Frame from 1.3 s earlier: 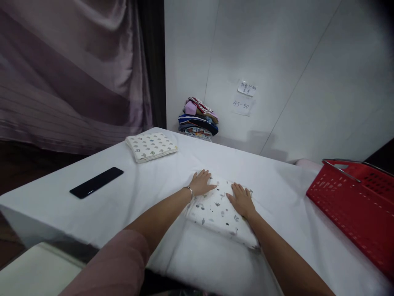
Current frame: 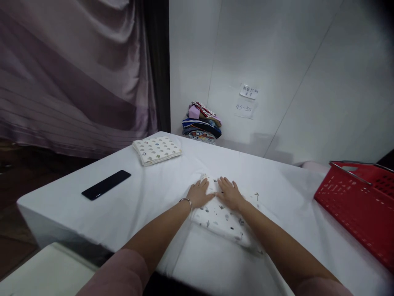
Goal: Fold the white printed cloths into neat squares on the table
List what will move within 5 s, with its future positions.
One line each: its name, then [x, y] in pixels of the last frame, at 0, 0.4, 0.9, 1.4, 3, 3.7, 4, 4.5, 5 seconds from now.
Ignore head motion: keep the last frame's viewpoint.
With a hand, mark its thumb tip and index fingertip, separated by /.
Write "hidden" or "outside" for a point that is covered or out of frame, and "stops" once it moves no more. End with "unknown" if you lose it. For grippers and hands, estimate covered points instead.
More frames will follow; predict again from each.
white cloth with small plant print: [228, 214] [228, 214] [228, 214] [228, 214] [222, 219] [222, 217] [216, 215] stops
right hand: [216, 192]/[218, 181] [216, 192]/[217, 182] [212, 188]/[212, 179] [235, 189]/[236, 187] [243, 211]/[248, 216] [241, 207]/[242, 212] [237, 210]/[238, 213] [232, 198]/[232, 204] [231, 199]/[226, 210]

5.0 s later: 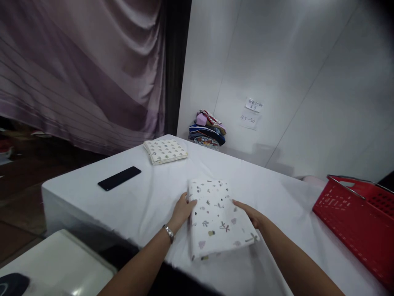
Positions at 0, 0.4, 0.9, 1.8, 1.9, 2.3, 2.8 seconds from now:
left hand: [195, 200]/[188, 193] [195, 201]/[190, 192] [195, 201]/[191, 193] [199, 187]/[188, 183] [200, 184]/[189, 180] [198, 180]/[189, 176] [197, 185]/[186, 181]
right hand: [233, 201]/[228, 212] [234, 202]/[228, 209] [234, 201]/[231, 203] [234, 201]/[234, 199] stops

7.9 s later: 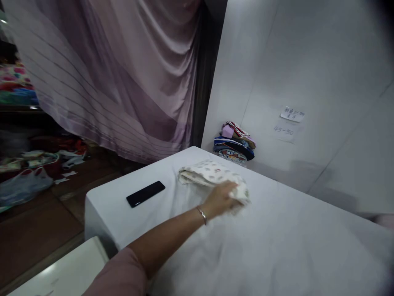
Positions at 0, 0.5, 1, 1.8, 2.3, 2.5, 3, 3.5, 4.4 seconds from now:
cream cloth with mushroom print: [214, 178] [302, 295] outside [296, 286] outside outside outside outside outside
left hand: [232, 199]/[238, 188] outside [239, 264]/[241, 255] [239, 260]/[238, 245] [238, 258]/[239, 243] [238, 258]/[241, 248] [239, 242]/[242, 235] [233, 209]/[234, 213] [262, 278]/[265, 270]

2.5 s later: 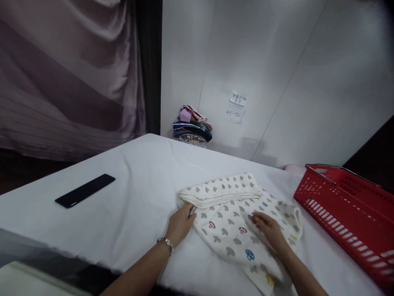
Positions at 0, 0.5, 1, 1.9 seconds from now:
cream cloth with mushroom print: [241, 220] [245, 221] [248, 217] [256, 230]
left hand: [193, 215]/[196, 208] [193, 203]/[196, 198] [188, 181]/[189, 184] [206, 217]/[209, 212]
right hand: [255, 218]/[252, 216] [228, 268]/[223, 242] [241, 234]/[235, 233] [211, 213]/[205, 210]

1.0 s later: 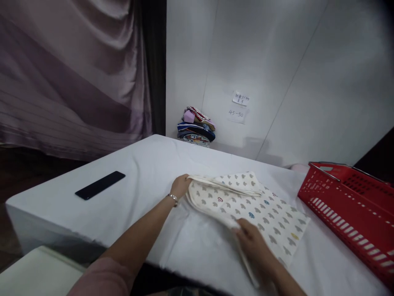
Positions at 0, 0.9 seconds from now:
cream cloth with mushroom print: [247, 210] [254, 222]
left hand: [191, 177]/[192, 180] [207, 209]/[211, 205]
right hand: [240, 226]/[236, 225] [212, 206]/[207, 203]

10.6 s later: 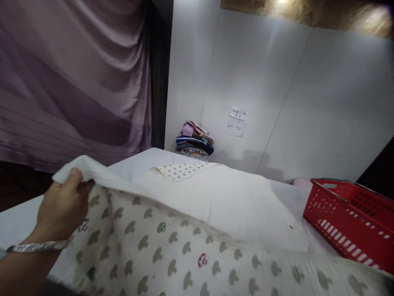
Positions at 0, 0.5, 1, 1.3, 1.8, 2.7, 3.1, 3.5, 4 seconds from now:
cream cloth with mushroom print: hidden [224, 188] [214, 191] [212, 191] [208, 200] [202, 217] [210, 211] [204, 215] [204, 221]

